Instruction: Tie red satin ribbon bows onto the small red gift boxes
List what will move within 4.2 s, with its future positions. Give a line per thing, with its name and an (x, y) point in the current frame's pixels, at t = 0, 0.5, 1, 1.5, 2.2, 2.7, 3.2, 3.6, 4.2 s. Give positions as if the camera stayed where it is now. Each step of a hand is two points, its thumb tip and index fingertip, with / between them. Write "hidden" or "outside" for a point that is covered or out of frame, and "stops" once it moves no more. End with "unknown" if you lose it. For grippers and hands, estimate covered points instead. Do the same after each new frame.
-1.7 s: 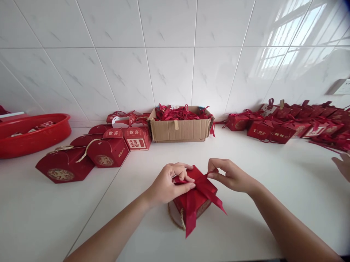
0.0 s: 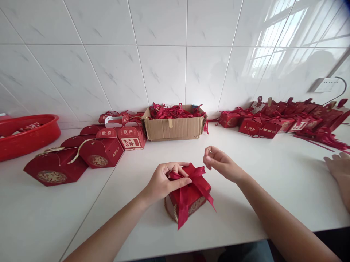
red gift box with tied satin bow: (188, 194) (186, 192) (235, 127) (235, 127) (235, 127) (235, 127) hidden hidden hidden
red gift box with rope handles: (55, 168) (55, 168) (55, 168) (55, 168) (55, 168) (62, 177) (126, 183) (168, 187) (190, 156)
red gift box with gold emblem: (101, 154) (101, 154) (101, 154) (101, 154) (105, 151) (121, 150) stops
left hand: (191, 180)/(177, 182) (160, 154)/(172, 155) (160, 155)/(164, 153) (135, 147)/(117, 134) (119, 149)/(96, 145) (100, 144)/(84, 137) unknown
right hand: (206, 157)/(207, 158) (207, 204)/(188, 158) (233, 149)/(246, 140) (223, 154)/(223, 148) (222, 155)/(222, 150) (222, 155)/(221, 150) (222, 155)/(221, 151) (222, 155)/(220, 150) (208, 125)/(206, 126)

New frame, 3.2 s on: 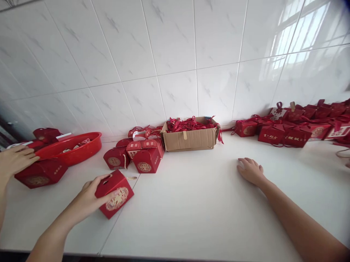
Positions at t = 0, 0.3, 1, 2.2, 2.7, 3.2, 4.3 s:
red gift box with rope handles: (151, 185) (185, 191) (205, 164) (204, 163) (204, 162) (204, 163) (202, 170)
red satin ribbon: hidden hidden (220, 133) (231, 115) hidden hidden (233, 162)
right hand: (240, 165)/(239, 160) (240, 165)/(238, 160) (223, 135)/(220, 136) (255, 112)/(252, 107) unknown

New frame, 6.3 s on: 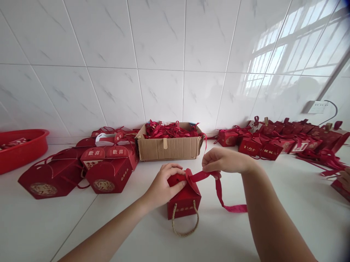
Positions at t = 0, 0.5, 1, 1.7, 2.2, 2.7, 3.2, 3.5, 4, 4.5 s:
red satin ribbon: (218, 183) (211, 181) (203, 188) (205, 159) (220, 174) (199, 188) (198, 187) (196, 187) (170, 175) (199, 189)
left hand: (187, 182)/(188, 177) (181, 179)/(181, 184) (177, 165)/(177, 170) (177, 184)/(169, 184) (170, 170)/(169, 168) (165, 173)/(169, 166) (171, 174)/(172, 171) (171, 171)/(167, 179) (126, 160)/(123, 165) (169, 182)/(161, 183)
right hand: (207, 171)/(212, 175) (206, 172)/(207, 173) (188, 171)/(180, 168) (225, 127)/(223, 129) (206, 139)/(208, 145) (184, 177)/(194, 173) (181, 176)/(191, 173) (180, 176)/(189, 176) (202, 176)/(202, 175) (186, 185)/(188, 178)

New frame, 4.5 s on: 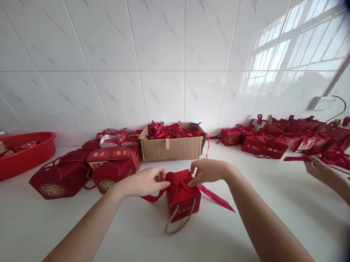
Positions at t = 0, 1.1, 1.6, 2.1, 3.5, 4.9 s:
red gift box with rope handles: (183, 195) (182, 194) (182, 194) (182, 195) (185, 209) (185, 203)
red satin ribbon: (201, 188) (176, 177) (166, 173) (164, 144) (173, 151) (172, 152)
left hand: (172, 182)/(164, 183) (153, 173)/(137, 186) (134, 139)/(139, 148) (143, 120)/(165, 129) (175, 142)/(176, 129) (173, 135)/(167, 132)
right hand: (189, 185)/(190, 177) (202, 163)/(222, 169) (211, 139)/(204, 149) (214, 123)/(196, 125) (213, 139)/(214, 127) (219, 130)/(214, 121)

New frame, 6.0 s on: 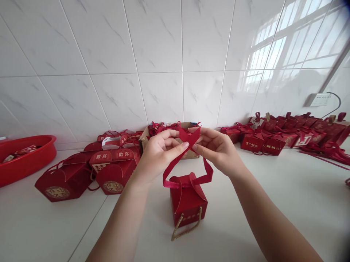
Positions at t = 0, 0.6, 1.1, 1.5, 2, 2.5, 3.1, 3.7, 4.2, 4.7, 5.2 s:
red gift box with rope handles: (188, 199) (188, 199) (188, 199) (188, 199) (188, 199) (185, 201) (188, 203) (187, 208) stops
red satin ribbon: (189, 144) (186, 156) (184, 157) (191, 160) (184, 163) (183, 183) (185, 185) (185, 191) stops
left hand: (191, 143)/(187, 138) (183, 147)/(184, 139) (186, 146)/(183, 140) (188, 148)/(181, 128) (152, 158)/(153, 150) (129, 196)/(131, 196) (177, 188)/(170, 180) (178, 186)/(175, 196) (183, 195)/(181, 198) (176, 188)/(160, 205) (172, 189)/(154, 199)
right hand: (194, 145)/(187, 131) (197, 152)/(188, 154) (197, 154)/(185, 162) (193, 155)/(182, 157) (220, 152)/(214, 153) (232, 172)/(231, 178) (194, 177)/(197, 181) (194, 185)/(202, 192) (193, 189)/(202, 192) (197, 189)/(208, 196) (203, 192)/(218, 201)

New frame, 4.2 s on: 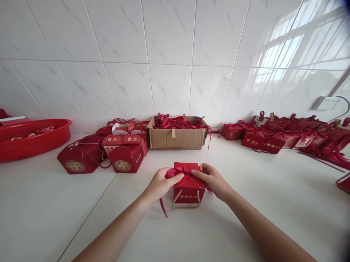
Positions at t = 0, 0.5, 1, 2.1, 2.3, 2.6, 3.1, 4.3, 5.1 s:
red gift box with rope handles: (188, 183) (188, 184) (188, 183) (199, 190) (198, 189) (200, 190) (197, 192) (194, 193) (193, 197)
red satin ribbon: (185, 172) (186, 173) (185, 173) (194, 172) (193, 171) (188, 175) (201, 160) (191, 175) (189, 175)
left hand: (185, 173)/(183, 177) (178, 168)/(164, 180) (175, 169)/(159, 176) (199, 160)/(196, 162) (189, 170)/(181, 175) (184, 172)/(180, 183) (203, 153)/(206, 161) (185, 175)/(186, 178) (191, 182)/(188, 178)
right hand: (193, 170)/(201, 174) (197, 171)/(206, 178) (202, 173)/(214, 182) (199, 169)/(198, 173) (200, 169)/(196, 174) (197, 169)/(196, 176) (194, 175)/(196, 185) (195, 175)/(190, 178) (191, 173)/(186, 181)

